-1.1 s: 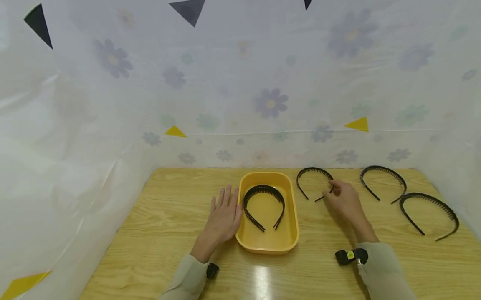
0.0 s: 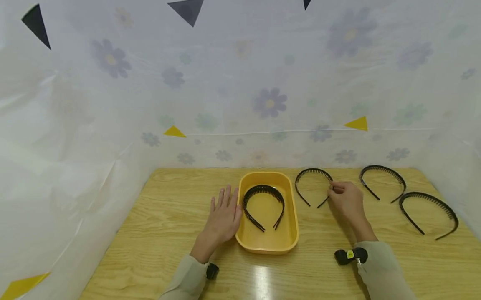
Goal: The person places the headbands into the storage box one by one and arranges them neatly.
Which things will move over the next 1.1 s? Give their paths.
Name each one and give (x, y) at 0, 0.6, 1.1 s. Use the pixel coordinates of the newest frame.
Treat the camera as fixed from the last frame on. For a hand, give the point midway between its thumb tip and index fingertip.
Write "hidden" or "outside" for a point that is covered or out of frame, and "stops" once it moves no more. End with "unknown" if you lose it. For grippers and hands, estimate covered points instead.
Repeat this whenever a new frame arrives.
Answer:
black toothed headband: (313, 182) (316, 181) (317, 173)
right hand: (332, 187) (335, 183) (339, 176)

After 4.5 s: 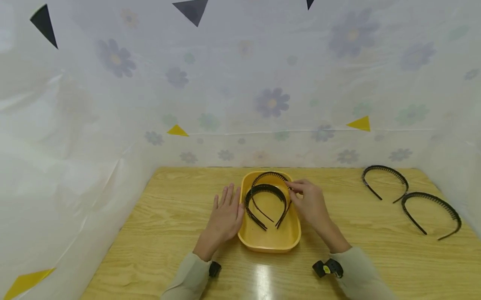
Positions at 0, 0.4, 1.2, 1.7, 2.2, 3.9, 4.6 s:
black toothed headband: (271, 189) (268, 192) (265, 195) (265, 197) stops
right hand: (289, 187) (284, 189) (281, 191) (281, 193) (281, 195) (295, 188) (336, 181)

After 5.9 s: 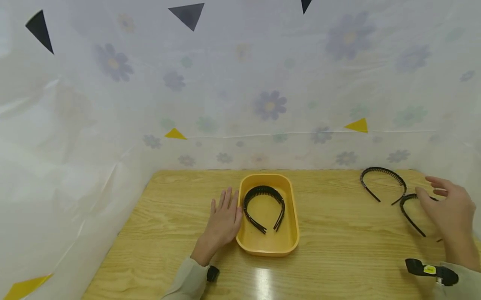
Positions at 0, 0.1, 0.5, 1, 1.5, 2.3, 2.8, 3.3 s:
black toothed headband: (426, 212) (426, 212) (426, 212) (426, 212) (429, 213) (430, 207) (418, 197) (400, 188)
right hand: (429, 183) (436, 185) (446, 193) (452, 205) (457, 216) (464, 209) (452, 199) (428, 191)

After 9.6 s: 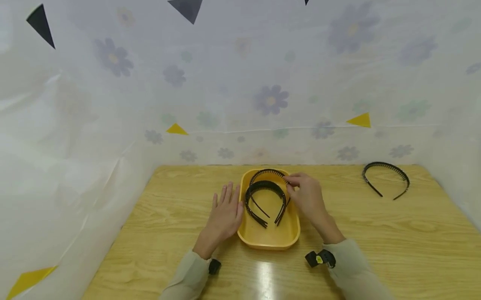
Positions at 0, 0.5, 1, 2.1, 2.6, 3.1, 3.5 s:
black toothed headband: (271, 187) (267, 191) (265, 193) (265, 195) stops
right hand: (288, 182) (283, 186) (281, 187) (281, 190) (281, 189) (282, 188) (292, 183)

